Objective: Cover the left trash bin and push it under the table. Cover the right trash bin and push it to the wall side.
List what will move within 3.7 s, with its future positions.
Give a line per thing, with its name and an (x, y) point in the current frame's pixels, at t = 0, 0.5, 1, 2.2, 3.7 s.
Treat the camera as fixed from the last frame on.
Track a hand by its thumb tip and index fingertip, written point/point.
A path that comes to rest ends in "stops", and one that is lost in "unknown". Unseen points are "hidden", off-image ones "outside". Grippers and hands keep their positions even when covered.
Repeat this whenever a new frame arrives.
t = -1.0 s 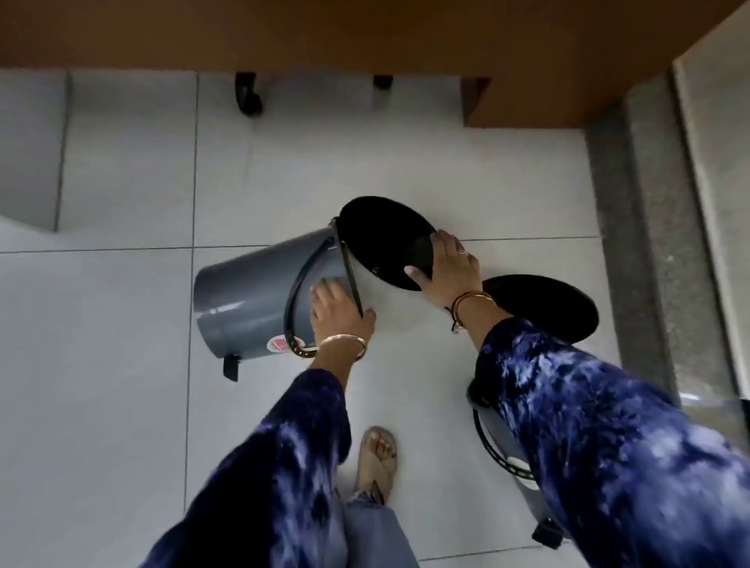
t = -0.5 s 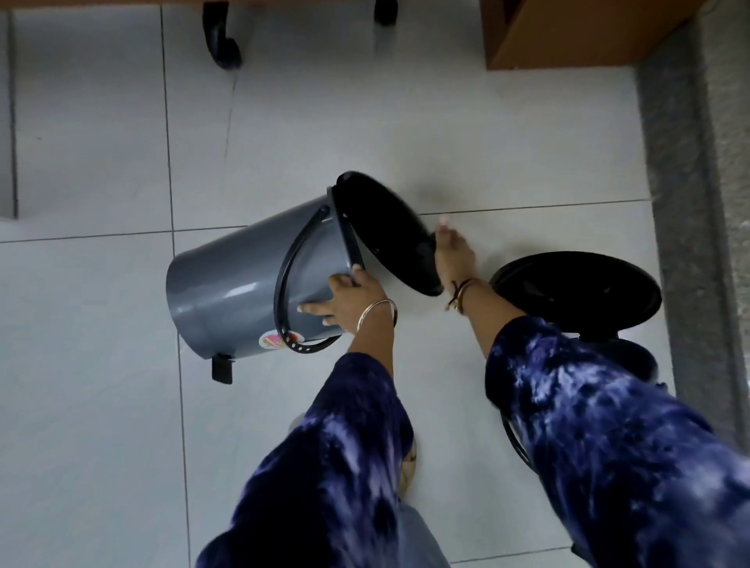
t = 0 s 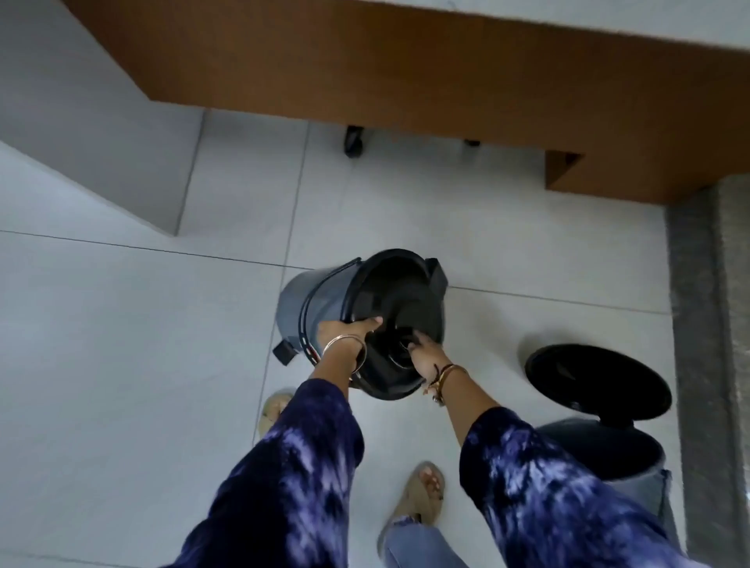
grey pedal bin with black lid: (366, 320) (208, 209) (165, 153) hidden hidden
grey pedal bin with black lid: (607, 457) (607, 457) hidden (685, 516) outside
left hand: (392, 311)/(351, 329) (172, 231)/(169, 238) (135, 182)/(131, 179) (611, 371)/(584, 343) outside
right hand: (408, 345)/(412, 331) (268, 246)/(271, 248) (225, 203)/(226, 198) (622, 474)/(617, 487) outside

